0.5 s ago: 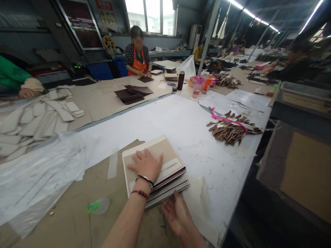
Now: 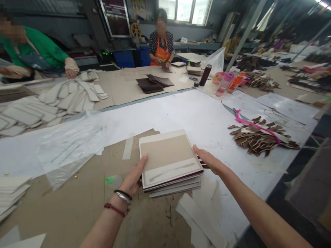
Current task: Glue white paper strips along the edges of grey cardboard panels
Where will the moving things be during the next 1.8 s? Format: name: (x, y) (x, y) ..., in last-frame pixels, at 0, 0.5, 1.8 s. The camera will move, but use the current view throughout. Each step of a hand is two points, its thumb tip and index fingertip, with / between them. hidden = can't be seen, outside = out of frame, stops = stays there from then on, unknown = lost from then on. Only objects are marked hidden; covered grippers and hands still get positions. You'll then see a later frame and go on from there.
stack of maroon-edged panels: (170, 164) (169, 160) (165, 152)
left hand: (147, 154)/(146, 158) (150, 153)/(157, 157) (141, 154)/(147, 151)

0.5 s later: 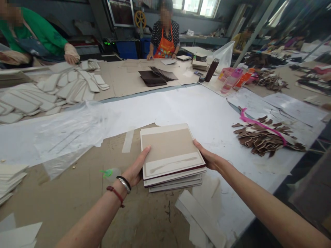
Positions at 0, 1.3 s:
stack of maroon-edged panels: (171, 156) (167, 147)
left hand: (151, 148)/(158, 153) (142, 148)/(148, 145)

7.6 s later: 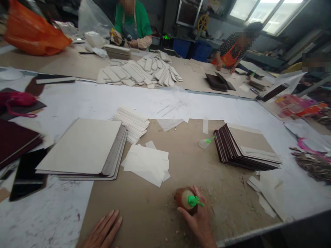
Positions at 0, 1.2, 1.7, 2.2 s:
amber glue bottle with green nozzle: (186, 199) hidden (166, 174) (188, 199)

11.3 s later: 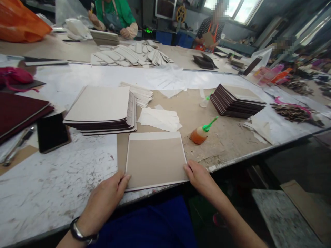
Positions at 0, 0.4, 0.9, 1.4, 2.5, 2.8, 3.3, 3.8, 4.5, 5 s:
left hand: (126, 177)/(123, 186) (127, 178)/(123, 186) (127, 178)/(124, 185) (127, 178)/(124, 184) (127, 178)/(125, 184) (127, 178)/(124, 184) (127, 179)/(125, 185) (127, 178)/(127, 184) (123, 178)/(137, 169) (127, 184)/(149, 173)

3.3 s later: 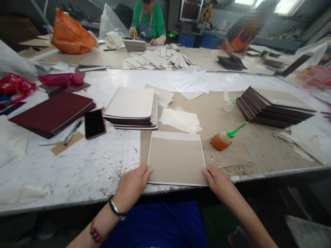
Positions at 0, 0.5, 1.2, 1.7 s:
left hand: (149, 171)/(146, 176) (148, 171)/(147, 176) (145, 170)/(157, 164) (148, 177)/(168, 170)

